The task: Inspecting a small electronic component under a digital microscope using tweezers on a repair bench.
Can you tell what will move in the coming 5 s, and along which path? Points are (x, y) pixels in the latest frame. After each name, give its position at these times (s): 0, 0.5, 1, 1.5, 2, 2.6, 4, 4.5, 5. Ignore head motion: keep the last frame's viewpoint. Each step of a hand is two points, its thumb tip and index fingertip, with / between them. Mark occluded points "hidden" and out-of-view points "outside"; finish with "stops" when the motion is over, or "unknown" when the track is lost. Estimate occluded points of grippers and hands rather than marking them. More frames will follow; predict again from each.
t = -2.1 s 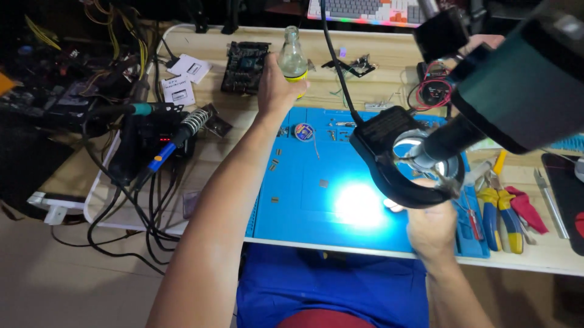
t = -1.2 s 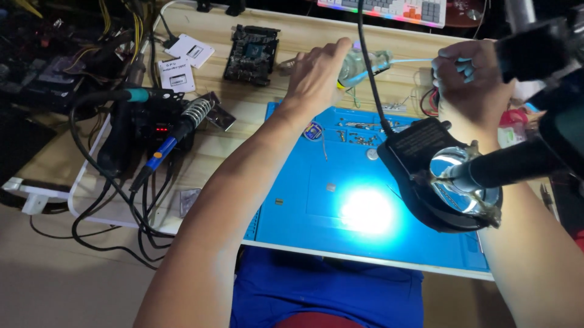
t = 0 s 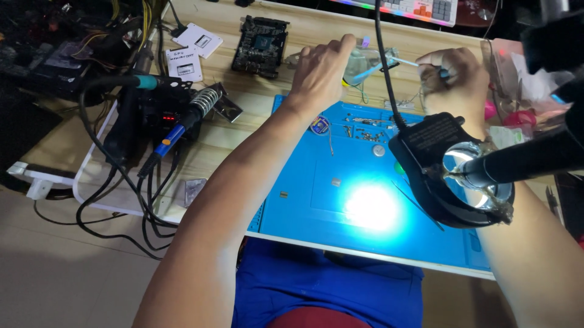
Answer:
clear glass bottle with yellow label: (361, 67) (332, 51) (311, 51) (331, 56) (334, 81) stops
light blue cotton swab: (408, 63) (431, 99) (407, 210) hidden hidden hidden hidden hidden hidden
tiny metal electronic component: (336, 182) (336, 182) (336, 182) (336, 182) (336, 182) (360, 191) (363, 198) stops
left hand: (331, 76)/(348, 48) (335, 77)/(317, 46) (321, 72)/(296, 46) (346, 85)/(314, 44) (335, 178)/(338, 171) (347, 192)/(356, 182) (353, 198)/(365, 193) stops
right hand: (429, 65)/(421, 61) (443, 110)/(415, 135) (412, 211)/(405, 220) (403, 206)/(392, 209) (395, 202)/(396, 214) (396, 209)/(394, 205) (391, 209)/(393, 212) (389, 206)/(390, 210) (392, 211)/(394, 216)

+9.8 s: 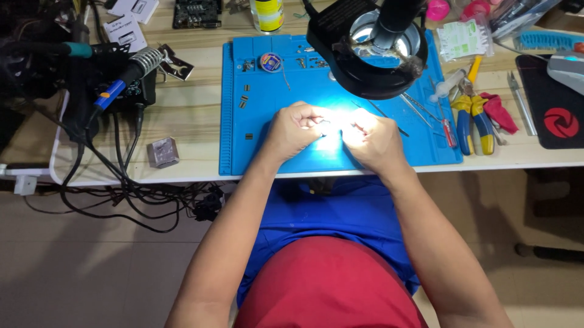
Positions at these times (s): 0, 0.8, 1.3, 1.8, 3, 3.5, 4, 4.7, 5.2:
right hand: (347, 125)/(360, 136) (349, 124)/(362, 135) (349, 124)/(362, 134) (355, 119)/(358, 122) (351, 129)/(361, 135) (350, 128)/(358, 134) (353, 129)/(361, 134) (353, 125)/(362, 132) (356, 115)/(357, 120)

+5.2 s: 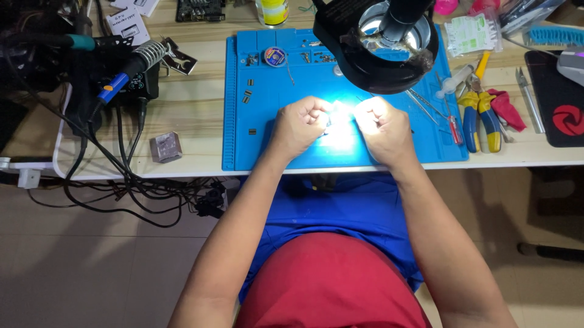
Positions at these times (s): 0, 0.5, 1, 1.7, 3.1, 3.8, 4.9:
left hand: (319, 120)/(327, 112) (326, 116)/(330, 110) (333, 120)/(337, 120) (331, 121)/(332, 111) (326, 119)/(330, 103) (326, 123)/(331, 100) (327, 124)/(333, 103)
right hand: (359, 112)/(360, 117) (344, 108)/(345, 102) (347, 118)/(346, 116) (362, 107)/(362, 125) (360, 126)/(361, 121) stops

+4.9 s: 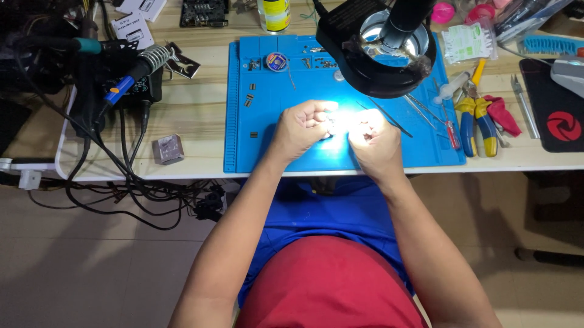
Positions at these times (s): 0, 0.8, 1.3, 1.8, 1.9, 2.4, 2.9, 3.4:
light blue cotton swab: (349, 122) (349, 123) (360, 108) hidden hidden hidden hidden hidden
tiny metal electronic component: (331, 121) (331, 121) (331, 119) (340, 128) (340, 130) (340, 125) (338, 126) (325, 131)
left hand: (328, 129)/(334, 107) (327, 128)/(331, 109) (326, 127)/(331, 113) (331, 130)/(332, 127) (334, 129)/(332, 131) (335, 133)/(335, 124) (333, 132)/(336, 123) (325, 126)/(326, 116)
right hand: (358, 128)/(360, 127) (359, 134)/(361, 131) (371, 119)/(363, 114) (347, 128)/(354, 131) (347, 131)/(356, 136) (348, 125)/(356, 133) (348, 128)/(356, 137) (370, 124)/(375, 113)

